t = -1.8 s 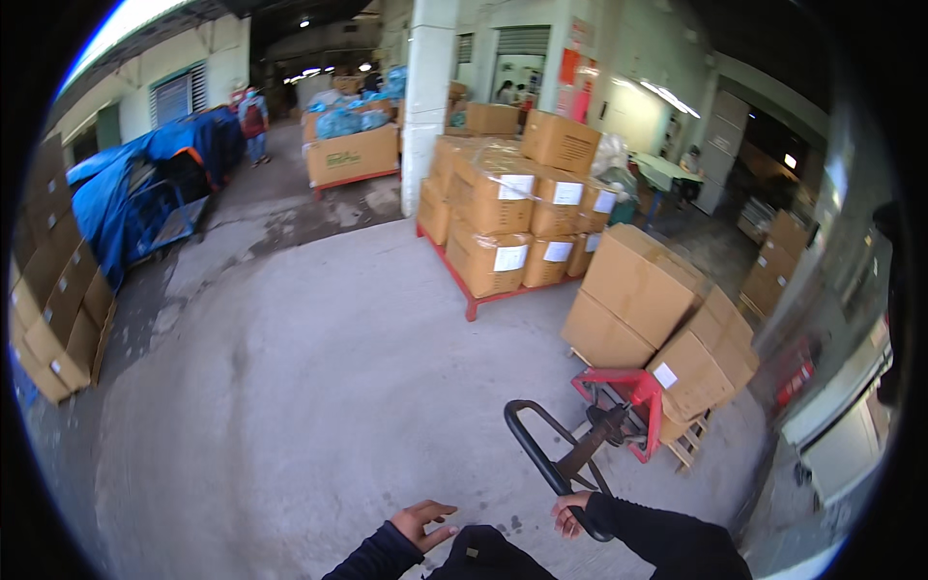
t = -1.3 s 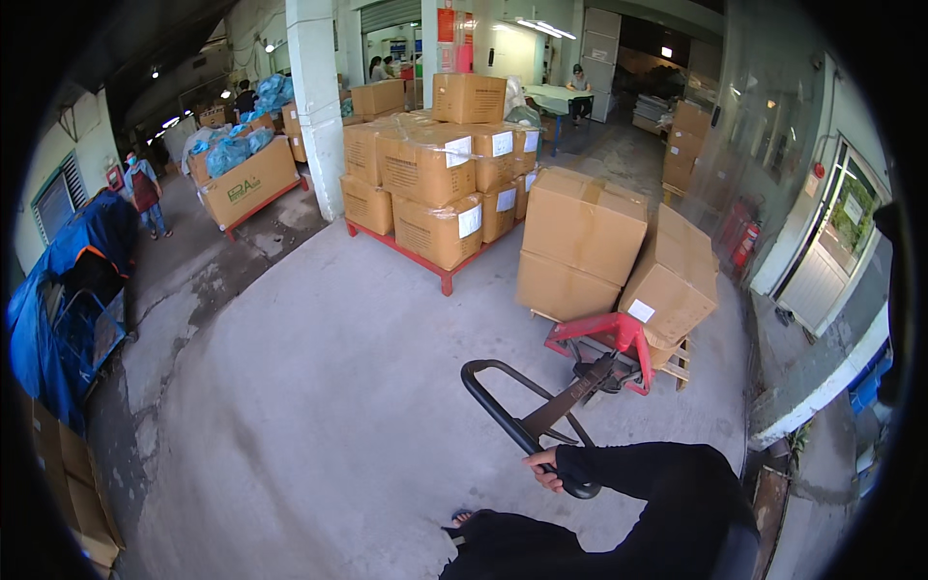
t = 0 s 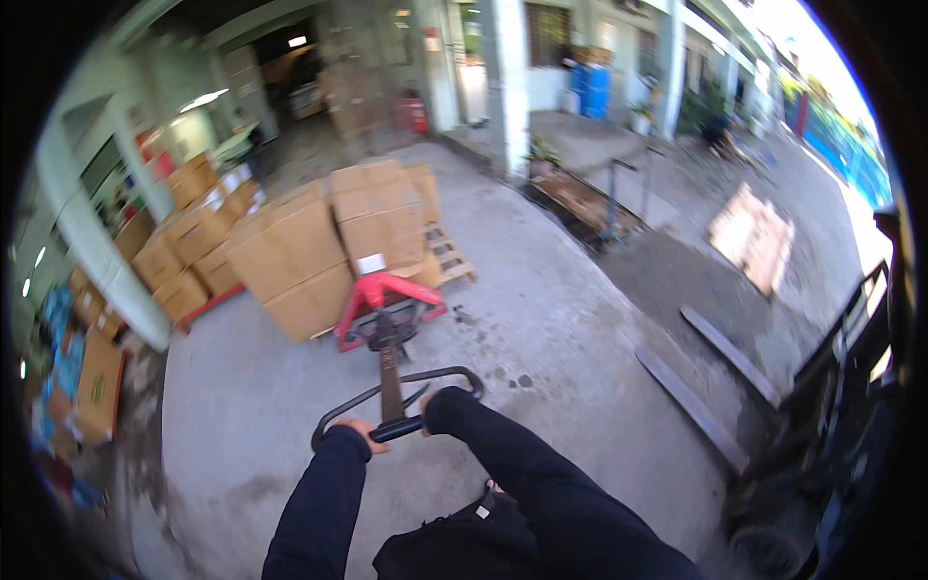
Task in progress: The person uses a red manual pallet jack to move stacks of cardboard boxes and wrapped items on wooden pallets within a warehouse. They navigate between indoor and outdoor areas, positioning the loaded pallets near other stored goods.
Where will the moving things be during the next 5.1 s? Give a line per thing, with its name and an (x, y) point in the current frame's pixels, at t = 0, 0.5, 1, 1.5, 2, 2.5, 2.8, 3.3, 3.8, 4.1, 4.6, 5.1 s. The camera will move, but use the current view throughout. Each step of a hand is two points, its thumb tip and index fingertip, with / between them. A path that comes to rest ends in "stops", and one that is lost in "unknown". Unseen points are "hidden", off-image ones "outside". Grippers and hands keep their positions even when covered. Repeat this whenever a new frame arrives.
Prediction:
red manual pallet jack: (386, 326) (363, 472) outside outside hidden hidden hidden hidden hidden hidden hidden hidden
wooden pallet stacked with cardboard boxes: (344, 249) (274, 368) outside outside hidden hidden hidden hidden hidden hidden hidden hidden
left hand: (388, 453)/(371, 443) (406, 579)/(392, 558) outside unknown
right hand: (430, 436)/(435, 420) (480, 556)/(499, 531) outside unknown

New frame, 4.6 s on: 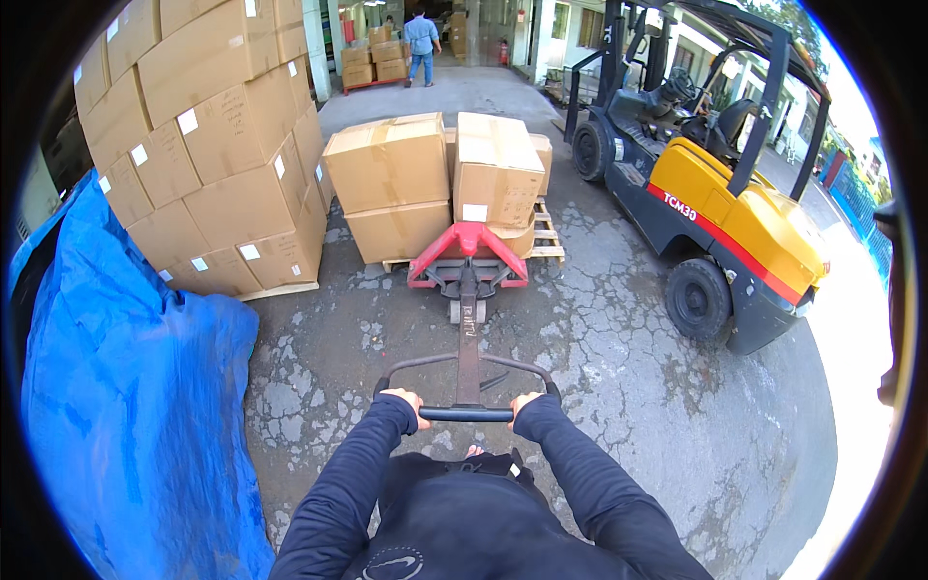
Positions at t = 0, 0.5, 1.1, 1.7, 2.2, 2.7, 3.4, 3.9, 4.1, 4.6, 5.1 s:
red manual pallet jack: (468, 283) (467, 423) outside outside hidden hidden hidden hidden hidden hidden outside
wooden pallet stacked with cardboard boxes: (439, 188) (436, 309) (582, 537) outside hidden hidden hidden hidden hidden hidden outside
left hand: (431, 427)/(415, 414) (405, 551)/(388, 533) outside unknown
right hand: (515, 423)/(521, 415) (493, 558)/(503, 548) outside outside unknown

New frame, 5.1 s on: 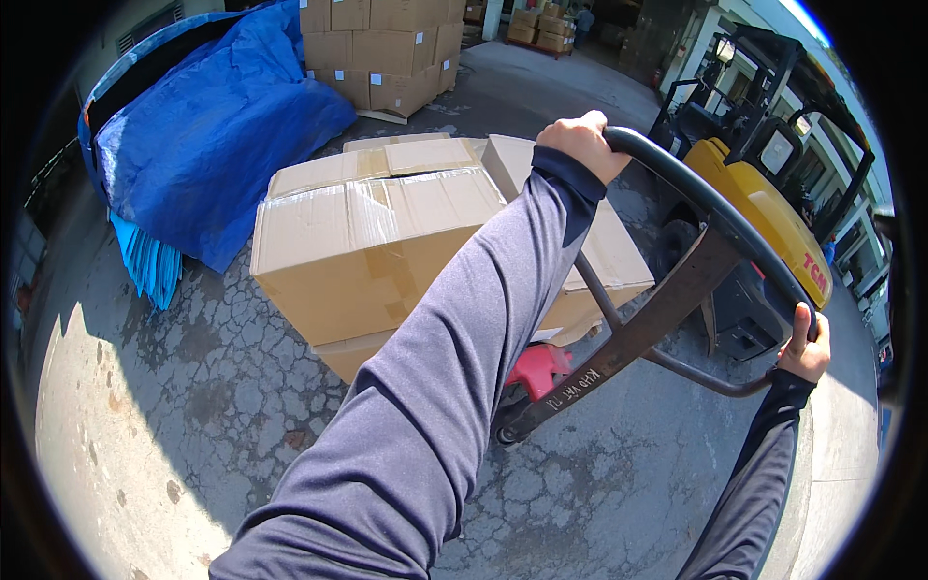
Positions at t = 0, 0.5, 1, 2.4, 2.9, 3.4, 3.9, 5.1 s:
red manual pallet jack: (544, 380) (623, 265) (676, 190) (587, 76) (547, 78) (525, 58) (509, 71) (561, 84)
wooden pallet stacked with cardboard boxes: (442, 254) (477, 209) (506, 188) (443, 128) (415, 120) (397, 124) (375, 129) (385, 144)
left hand: (632, 142)/(602, 132) (638, 114)/(623, 112) (619, 82)/(608, 83) (516, 44)/(515, 44) (506, 44)/(506, 46) (526, 48)/(527, 48) (467, 36)/(467, 37) (624, 119)/(616, 127)
right hand: (804, 299)/(800, 314) (770, 197)/(771, 211) (725, 135)/(732, 148) (589, 44)/(589, 50) (538, 27)/(535, 33) (492, 21)/(488, 27) (468, 19)/(462, 26) (612, 101)/(601, 101)

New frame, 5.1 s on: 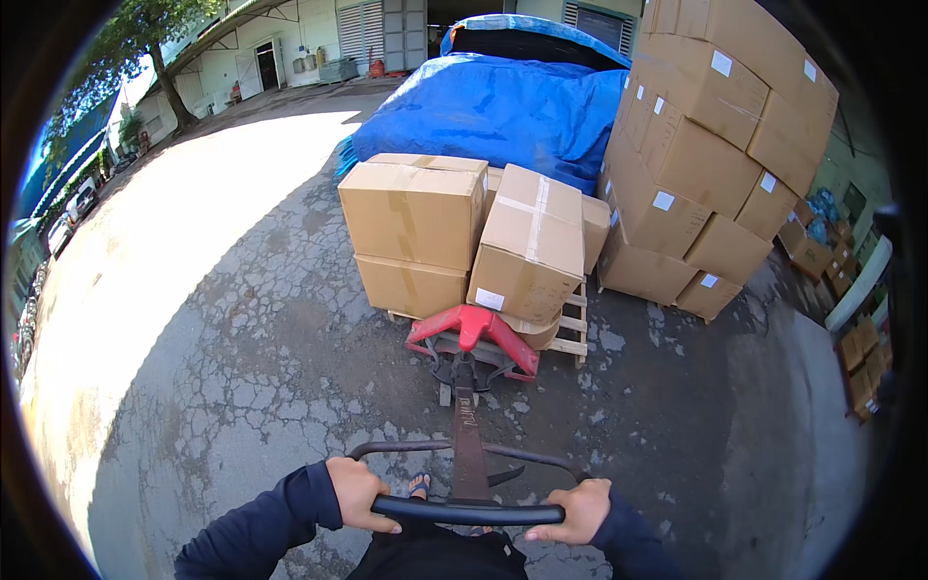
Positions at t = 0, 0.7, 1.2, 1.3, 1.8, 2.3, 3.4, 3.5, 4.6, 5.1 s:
red manual pallet jack: (468, 370) (446, 427) (411, 444) (414, 433) (364, 369) (321, 370) (209, 401) (210, 406) (119, 471) (96, 481)
left hand: (393, 537)/(367, 509) outside (411, 568)/(404, 554) (417, 561)/(405, 545) (360, 469)/(353, 442) (266, 496)/(274, 471) (148, 456)/(161, 448) (151, 453)/(163, 447) (98, 486)/(104, 479) (80, 473)/(89, 466)
right hand: (527, 537)/(562, 515) outside/(533, 568) (530, 577)/(541, 556) (536, 563)/(541, 543) (521, 498)/(532, 474) (351, 547)/(359, 542) (172, 535)/(180, 538) (172, 529)/(180, 533) (113, 538)/(116, 540) (92, 513)/(93, 516)

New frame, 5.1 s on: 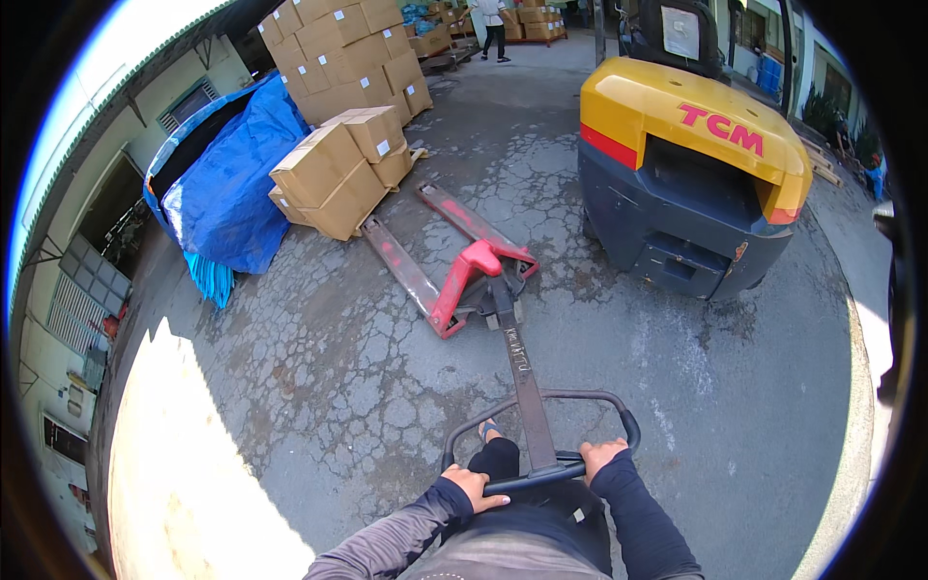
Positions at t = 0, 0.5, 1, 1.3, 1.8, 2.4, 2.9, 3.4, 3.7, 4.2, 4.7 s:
red manual pallet jack: (478, 278) (378, 419) (372, 421) (455, 313) (369, 291) (265, 339) (255, 291) (239, 221) (265, 190) (331, 137) (389, 106)
left hand: (508, 501)/(479, 485) (321, 557)/(314, 520) (237, 395)/(259, 365) (286, 414)/(267, 410) (275, 402)/(241, 373) (146, 373)/(140, 368) (151, 297)/(152, 296) (226, 181)/(228, 180) (273, 140)/(276, 142) (327, 100)/(329, 101) (391, 65)/(391, 64)
right hand: (589, 467)/(593, 458) outside/(512, 572) (586, 407)/(597, 355) (544, 177)/(532, 197) (364, 147)/(359, 171) (208, 227)/(220, 233) (185, 236)/(197, 237) (230, 178)/(240, 179) (270, 140)/(279, 145) (350, 88)/(359, 93) (433, 53)/(442, 55)

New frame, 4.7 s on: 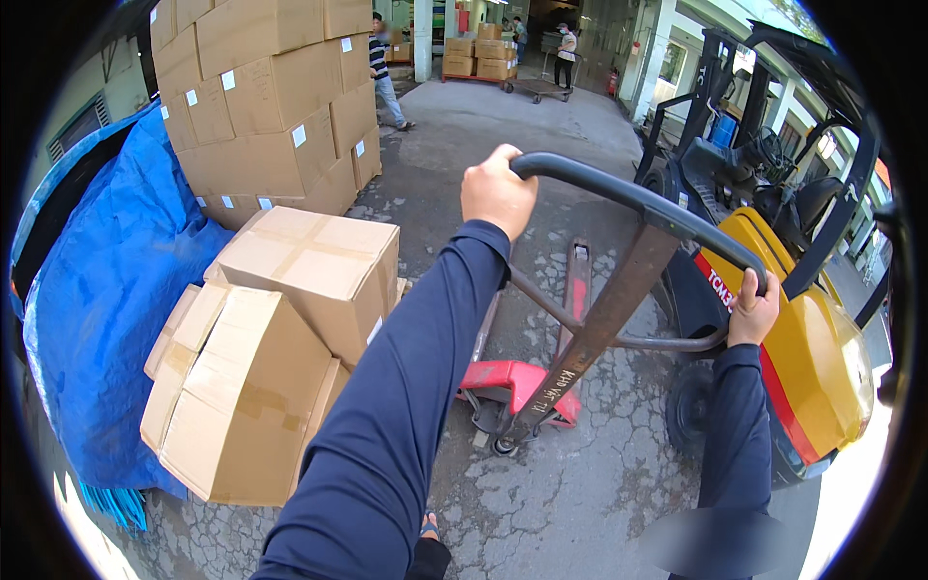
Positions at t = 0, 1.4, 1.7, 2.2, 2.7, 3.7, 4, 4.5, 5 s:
red manual pallet jack: (529, 377) (561, 129) (562, 115) (572, 101) (564, 96) (562, 79) (559, 74) (557, 68) (547, 65)
left hand: (517, 171)/(513, 163) (556, 76)/(552, 75) (549, 68)/(546, 67) (562, 63)/(559, 63) (564, 61)/(563, 61) (558, 59)/(556, 60) (552, 57)/(551, 58) (542, 55)/(541, 55) (542, 53)/(541, 53)
right hand: (745, 261)/(748, 268) (636, 102)/(638, 103) (620, 89)/(623, 89) (619, 81)/(624, 82) (620, 82)/(624, 82) (594, 71)/(597, 72) (586, 67)/(588, 67) (575, 63)/(576, 63) (571, 61)/(571, 61)

